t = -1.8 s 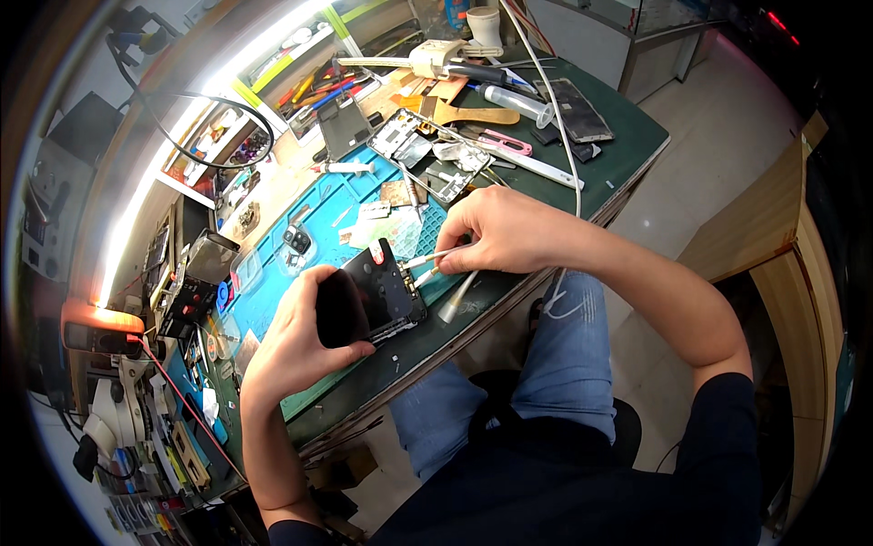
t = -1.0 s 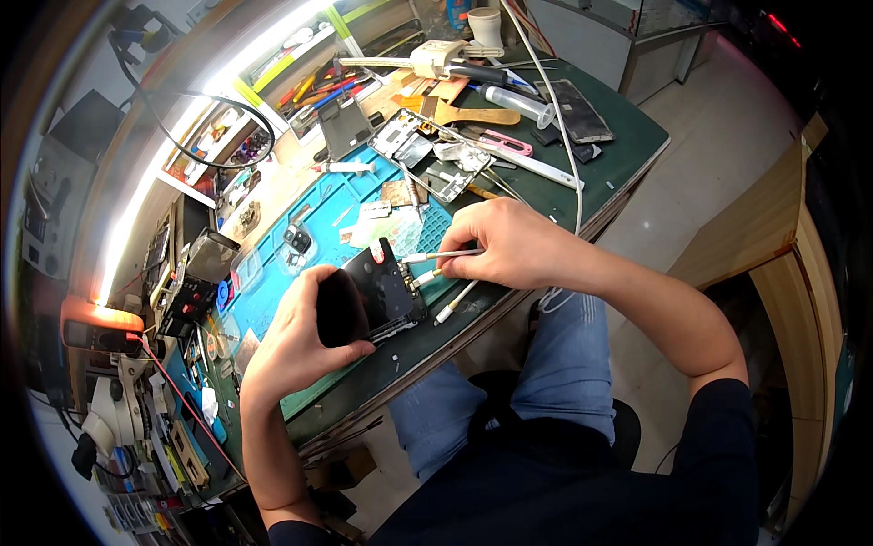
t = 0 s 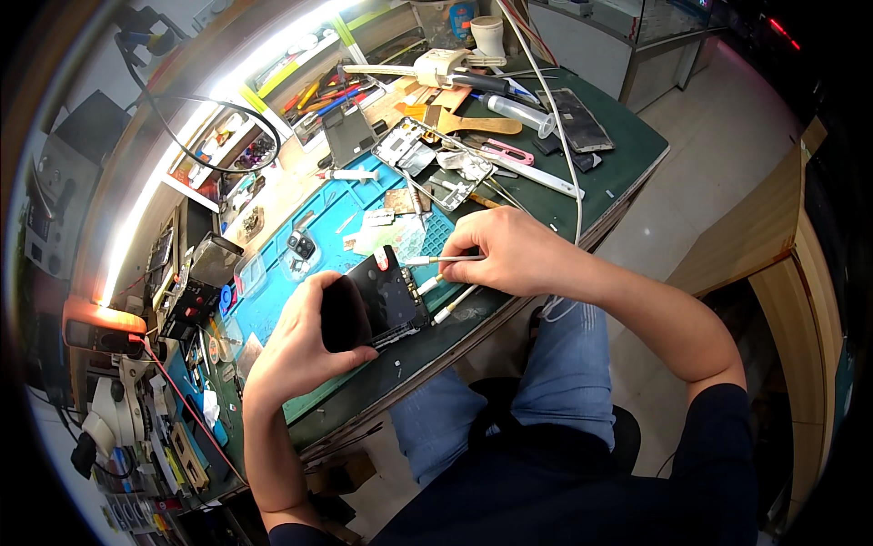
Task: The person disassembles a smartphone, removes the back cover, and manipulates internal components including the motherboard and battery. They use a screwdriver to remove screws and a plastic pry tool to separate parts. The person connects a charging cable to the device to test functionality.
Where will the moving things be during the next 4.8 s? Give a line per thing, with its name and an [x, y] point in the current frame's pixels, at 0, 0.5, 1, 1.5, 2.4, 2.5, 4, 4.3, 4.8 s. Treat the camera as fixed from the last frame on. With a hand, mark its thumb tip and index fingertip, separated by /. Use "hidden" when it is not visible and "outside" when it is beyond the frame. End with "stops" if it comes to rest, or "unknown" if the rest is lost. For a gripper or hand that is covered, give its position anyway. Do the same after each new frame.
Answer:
black phone display panel: [371, 302] [373, 302] [382, 294] [427, 289] [414, 301] stops
white multi-head charging cable: [464, 258] [459, 269] [481, 230] [516, 260] stops
left hand: [365, 356]/[336, 277] [369, 356]/[339, 277] [381, 350]/[356, 267] [427, 338]/[395, 259] [308, 315]/[291, 281] [297, 319]/[285, 290] [290, 325]/[275, 293] [286, 327]/[273, 296] [280, 323]/[269, 291]
right hand: [448, 279]/[450, 269] [445, 284]/[447, 271] [469, 232]/[471, 200] [478, 219]/[482, 185] [538, 301]/[533, 291] [540, 288]/[534, 275] [575, 348]/[568, 343] [575, 360]/[564, 345] [572, 347]/[560, 341]

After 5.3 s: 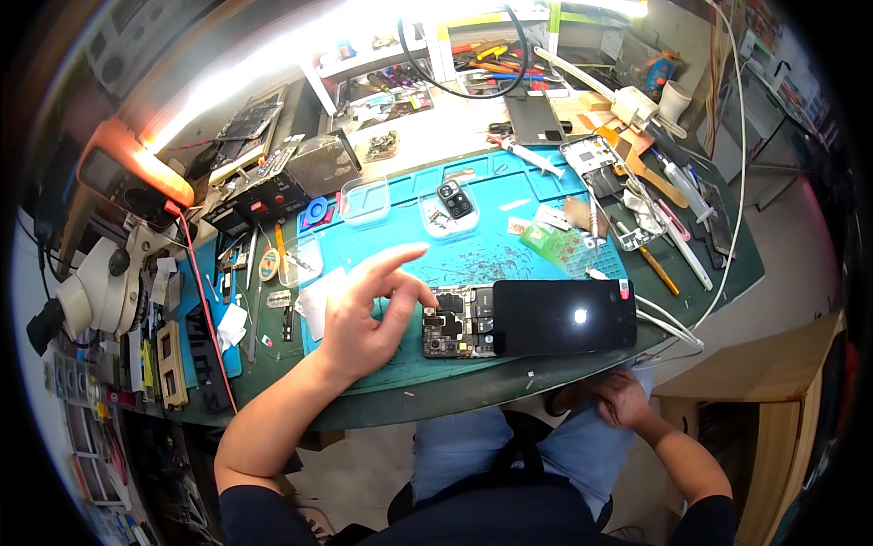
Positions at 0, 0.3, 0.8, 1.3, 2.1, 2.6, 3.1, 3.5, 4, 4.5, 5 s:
left hand: [411, 287]/[423, 247] [409, 284]/[424, 246] [390, 294]/[421, 252] [389, 302]/[424, 264] [396, 319]/[437, 288] [395, 311]/[433, 281] [391, 309]/[427, 278] [390, 305]/[426, 275] [385, 306]/[422, 276] [378, 316]/[421, 290] [382, 323]/[424, 302]
right hand: [601, 403]/[589, 388] [605, 402]/[599, 392] [608, 406]/[603, 395] [605, 407]/[605, 399] [606, 408]/[601, 396] [604, 404]/[600, 393] [604, 403]/[600, 394] [603, 403]/[600, 394] [604, 408]/[600, 394] [603, 408]/[597, 389] [595, 421]/[587, 400]

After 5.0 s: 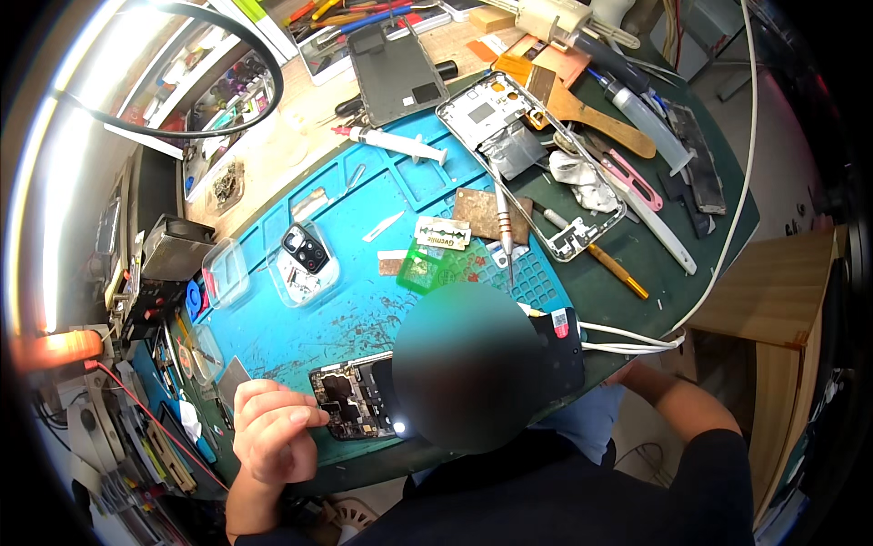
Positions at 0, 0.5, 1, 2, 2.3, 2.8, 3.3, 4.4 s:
left hand: [289, 410]/[304, 406] [310, 423]/[330, 418] [310, 425]/[336, 413] [308, 419]/[334, 412] [306, 417]/[331, 411] [305, 407]/[326, 396] [302, 392]/[314, 383] [293, 391]/[300, 380]
right hand: [578, 372]/[566, 350] [578, 374]/[567, 348] [579, 362]/[568, 337] [579, 359]/[572, 342] [579, 358]/[574, 343] [580, 360]/[572, 346] [577, 353]/[563, 330] [581, 356]/[568, 338]

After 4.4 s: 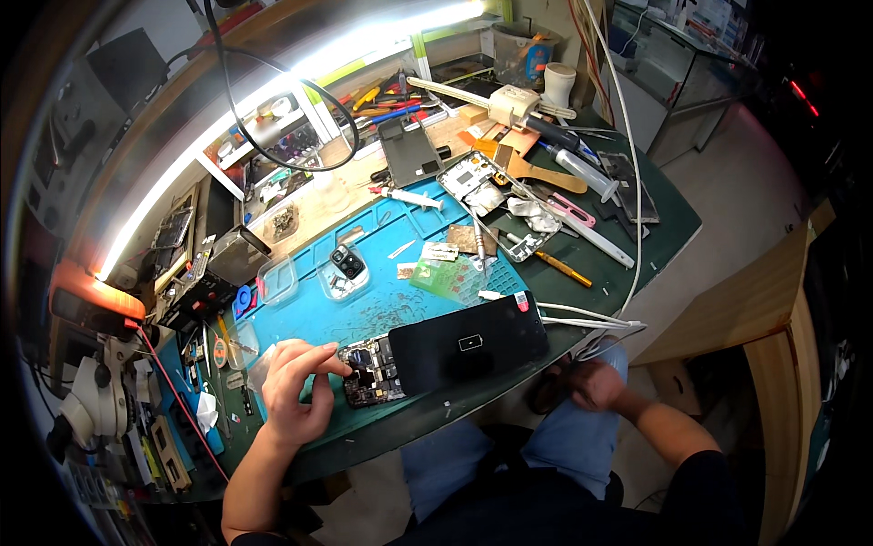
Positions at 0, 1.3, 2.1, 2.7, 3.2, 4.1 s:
left hand: [319, 372]/[333, 347] [314, 383]/[335, 367] [318, 383]/[333, 366] [313, 384]/[333, 367] [313, 387]/[334, 368] [344, 403]/[379, 377]

